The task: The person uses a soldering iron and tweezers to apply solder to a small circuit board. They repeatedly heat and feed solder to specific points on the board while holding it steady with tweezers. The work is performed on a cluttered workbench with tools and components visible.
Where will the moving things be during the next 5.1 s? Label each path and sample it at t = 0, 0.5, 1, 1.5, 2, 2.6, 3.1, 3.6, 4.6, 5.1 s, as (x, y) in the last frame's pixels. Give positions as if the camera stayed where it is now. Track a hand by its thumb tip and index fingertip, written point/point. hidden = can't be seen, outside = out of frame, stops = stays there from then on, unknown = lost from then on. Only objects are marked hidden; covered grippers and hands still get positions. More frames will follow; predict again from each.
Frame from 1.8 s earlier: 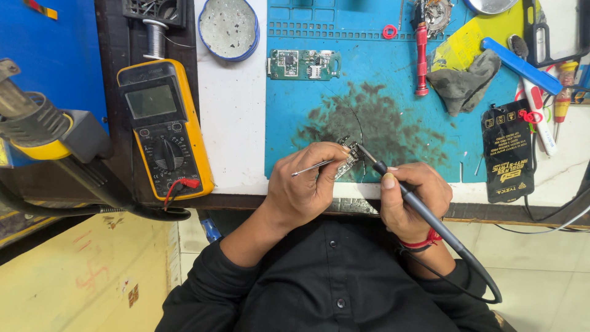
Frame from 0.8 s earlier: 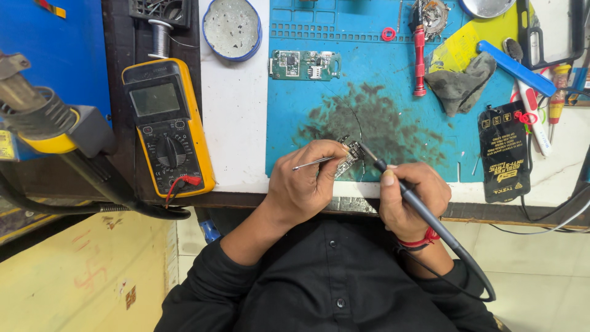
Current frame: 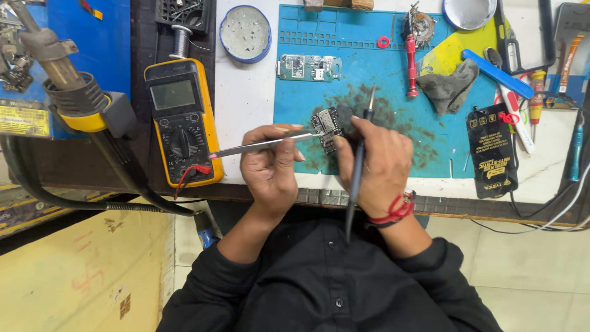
grey soldering iron: (359, 161) (363, 172) (398, 180) (390, 184) stops
metal tweezers: (265, 145) (288, 146) (294, 153) stops
left hand: (289, 142)/(281, 131) (310, 138)/(307, 131) (319, 145)/(314, 141) stops
right hand: (337, 138)/(354, 116) (343, 154)/(350, 137) (373, 163)/(376, 161) (360, 163)/(366, 162) stops

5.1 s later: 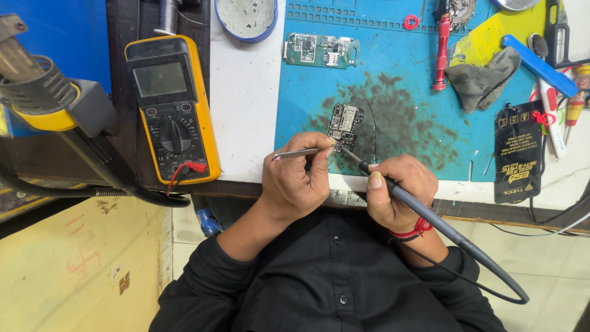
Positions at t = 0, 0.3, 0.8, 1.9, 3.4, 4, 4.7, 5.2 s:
grey soldering iron: (405, 197) (407, 198) (406, 195) (404, 197) (404, 199) (403, 199) (444, 199) (363, 173)
metal tweezers: (302, 152) (303, 152) (303, 152) (303, 152) (303, 152) (302, 151) (299, 155) (256, 149)
left hand: (329, 145)/(326, 142) (329, 145)/(326, 142) (329, 145)/(326, 142) (329, 147)/(324, 145) (330, 146)/(325, 143) (330, 146)/(325, 145) (324, 152)/(320, 143) (278, 146)/(270, 134)
right hand: (373, 170)/(379, 169) (375, 170)/(381, 172) (376, 168)/(381, 168) (374, 171)/(378, 170) (374, 171)/(378, 171) (373, 173)/(378, 173) (424, 167)/(429, 164) (340, 165)/(350, 128)

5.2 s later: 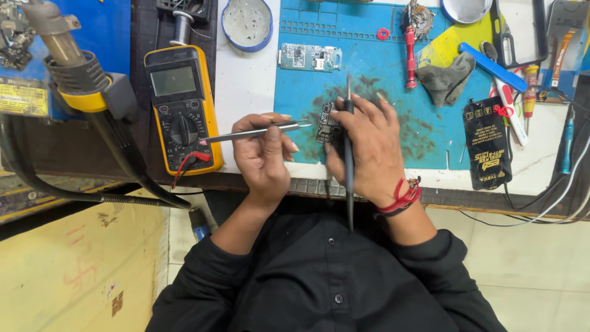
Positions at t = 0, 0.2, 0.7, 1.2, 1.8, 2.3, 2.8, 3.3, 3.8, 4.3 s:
grey soldering iron: (348, 152) (358, 149) (401, 168) (382, 173) stops
metal tweezers: (255, 133) (270, 140) (287, 136) (293, 134) stops
left hand: (274, 130)/(268, 120) (297, 138)/(289, 129) (311, 132)/(310, 129) (315, 129)/(312, 125) stops
right hand: (329, 149)/(335, 112) (331, 141)/(357, 111) (374, 149)/(379, 140) (359, 154)/(364, 155) stops

